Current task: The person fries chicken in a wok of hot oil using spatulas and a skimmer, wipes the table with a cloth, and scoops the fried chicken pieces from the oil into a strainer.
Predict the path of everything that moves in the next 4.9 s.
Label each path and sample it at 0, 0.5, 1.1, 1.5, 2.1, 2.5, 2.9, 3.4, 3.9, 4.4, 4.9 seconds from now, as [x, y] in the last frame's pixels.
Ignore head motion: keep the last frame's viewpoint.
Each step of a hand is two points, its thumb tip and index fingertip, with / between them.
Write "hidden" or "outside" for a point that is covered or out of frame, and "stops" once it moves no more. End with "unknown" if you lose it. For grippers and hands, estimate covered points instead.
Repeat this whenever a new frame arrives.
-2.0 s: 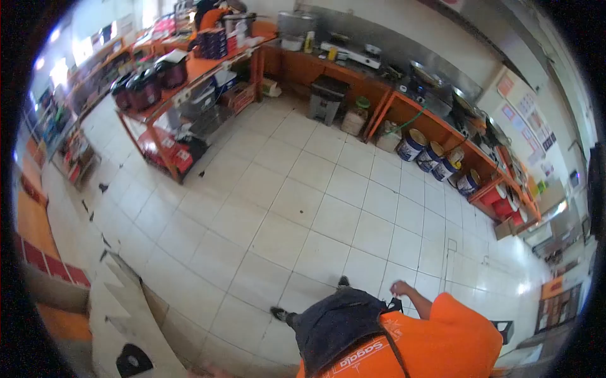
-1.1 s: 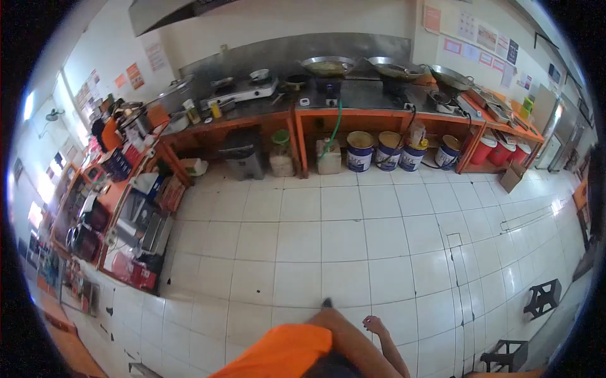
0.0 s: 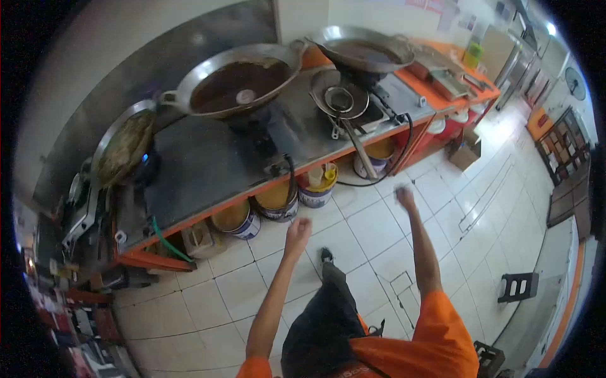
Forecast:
slotted metal spatula: [338, 106] [338, 106] [337, 118] [329, 147] [253, 256] [191, 226] [177, 194] [161, 184] [156, 191] [117, 159] [134, 122]
large long-handled mesh strainer: [340, 96] [340, 96] [338, 111] [341, 131] [277, 215] [215, 193] [201, 171] [190, 160] stops
small round mesh skimmer: [339, 99] [339, 99] [338, 114] [340, 136] [277, 222] [215, 198] [202, 175] [190, 164] stops
rectangular metal drip tray: [362, 116] [359, 124] [356, 138] [360, 167] [302, 256] [235, 234] [212, 200] [195, 190] stops
left hand: [309, 222]/[309, 223] [327, 116]/[332, 125] [323, 133]/[324, 138] [314, 161]/[313, 164] [236, 269]/[239, 270] [180, 245]/[183, 247] [166, 207]/[168, 210] [160, 201]/[164, 207] [138, 222]/[144, 222] [147, 231]/[148, 232] [142, 237]/[145, 237]
right hand: [398, 188]/[398, 189] [382, 101]/[385, 112] [384, 115]/[387, 128] [388, 150]/[387, 165] [332, 250]/[337, 267] [252, 216]/[261, 232] [226, 183]/[233, 194] [191, 184]/[196, 186] [168, 209]/[173, 212] [131, 187]/[138, 183] [136, 114]/[139, 109]

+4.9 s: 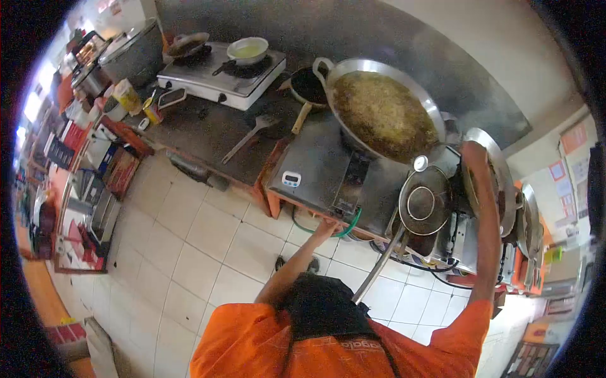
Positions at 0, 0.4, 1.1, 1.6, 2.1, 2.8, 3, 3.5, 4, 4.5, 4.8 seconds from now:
slotted metal spatula: [453, 149] [422, 131] [426, 134] [433, 134] [405, 134] [398, 135] [368, 124] [382, 111] [405, 109] [449, 121] [459, 131]
left hand: [339, 222]/[339, 222] [255, 296]/[252, 297] [282, 270]/[281, 271] [263, 293]/[264, 292] [272, 298]/[272, 297] [271, 290]/[270, 287] [271, 293]/[269, 291] [268, 297]/[267, 298] [268, 289]/[266, 288] [267, 289]/[266, 289] [263, 282]/[262, 281]
right hand: [463, 152]/[467, 151] [438, 134]/[441, 134] [446, 146]/[450, 146] [445, 138]/[450, 137] [415, 128]/[423, 130] [418, 132]/[424, 137] [383, 123]/[387, 124] [408, 117]/[411, 115] [440, 116]/[444, 128] [476, 127]/[484, 129] [481, 138]/[485, 136]

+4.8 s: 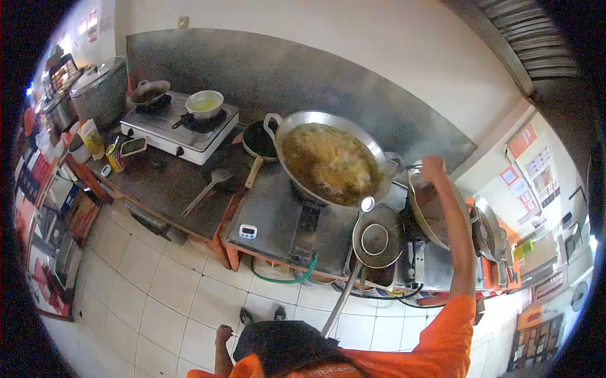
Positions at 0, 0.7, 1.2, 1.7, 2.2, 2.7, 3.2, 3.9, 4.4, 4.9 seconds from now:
slotted metal spatula: [401, 168] [357, 167] [357, 169] [350, 184] [334, 163] [336, 155] [346, 165] [375, 169] [353, 159] [377, 171]
batch of battered chicken pieces: [333, 161] [329, 156] [331, 160] [331, 158] [318, 157] [317, 151] [331, 153] [333, 156] [328, 151] [334, 161]
left hand: [233, 331]/[231, 330] [245, 349]/[243, 348] [240, 338]/[238, 337] [241, 334]/[239, 334] [233, 343]/[233, 344] [244, 343]/[243, 341] [236, 335]/[237, 335] [241, 340]/[240, 339] [245, 341]/[244, 338] [238, 337]/[237, 331]
right hand: [423, 170]/[427, 167] [367, 170]/[369, 169] [379, 167]/[385, 168] [368, 179]/[379, 181] [348, 164]/[348, 161] [347, 157]/[345, 155] [365, 156]/[372, 154] [383, 170]/[387, 169] [357, 162]/[360, 158] [393, 167]/[397, 168]

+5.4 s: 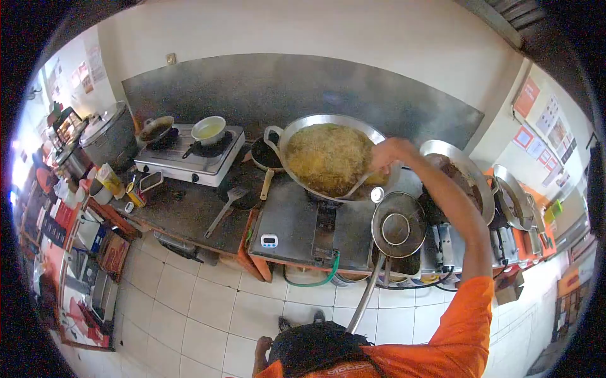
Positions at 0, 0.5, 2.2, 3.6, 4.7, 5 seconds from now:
slotted metal spatula: [360, 183] [329, 172] [383, 153] [404, 155] [378, 161] [355, 184]
right hand: [376, 169]/[386, 170] [335, 168]/[338, 167] [395, 150]/[399, 147] [418, 147]/[422, 140] [398, 151]/[406, 149] [382, 171]/[389, 169]

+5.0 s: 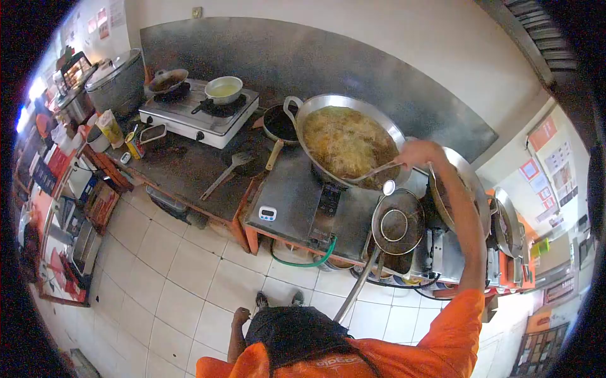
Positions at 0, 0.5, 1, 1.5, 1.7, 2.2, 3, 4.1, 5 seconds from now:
slotted metal spatula: [373, 172] [352, 153] [353, 145] [380, 146] [405, 147] [396, 156] [414, 162] [406, 160] [419, 154]
left hand: [250, 315]/[248, 314] [246, 322]/[247, 324] [246, 327]/[248, 329] [245, 316]/[245, 317] [247, 319]/[246, 319] stops
right hand: [403, 166]/[410, 166] [360, 152]/[364, 152] [363, 147]/[366, 148] [403, 140]/[408, 136] [424, 140]/[430, 137] [415, 147]/[419, 143] [428, 154]/[433, 149] [427, 158]/[434, 154] [431, 148]/[438, 142]

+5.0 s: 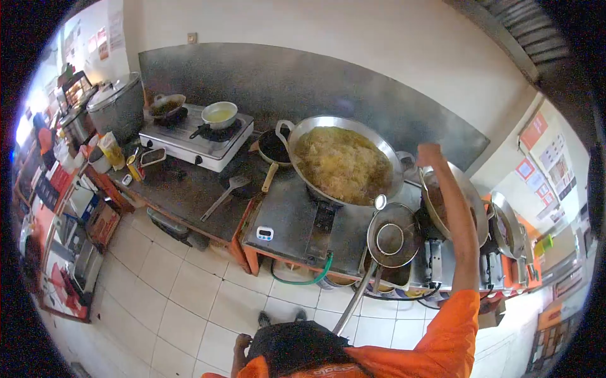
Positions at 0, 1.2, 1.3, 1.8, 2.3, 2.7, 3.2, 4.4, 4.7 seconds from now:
slotted metal spatula: [407, 167] [386, 162] [375, 156] [372, 157] [367, 162] [386, 164] [420, 277] hidden hidden
left hand: [251, 338]/[250, 339] [236, 343]/[236, 344] [234, 343]/[234, 343] [229, 338]/[230, 339] [225, 338]/[226, 336] [226, 331]/[228, 332] [258, 336]/[257, 337] [275, 342]/[276, 341] [299, 343]/[300, 344]
right hand: [418, 160]/[425, 154] [402, 161]/[411, 159] [403, 159]/[413, 158] [398, 164]/[406, 162] [394, 173]/[395, 168] [410, 187]/[417, 191] [431, 293]/[434, 296] [397, 355]/[396, 355] outside

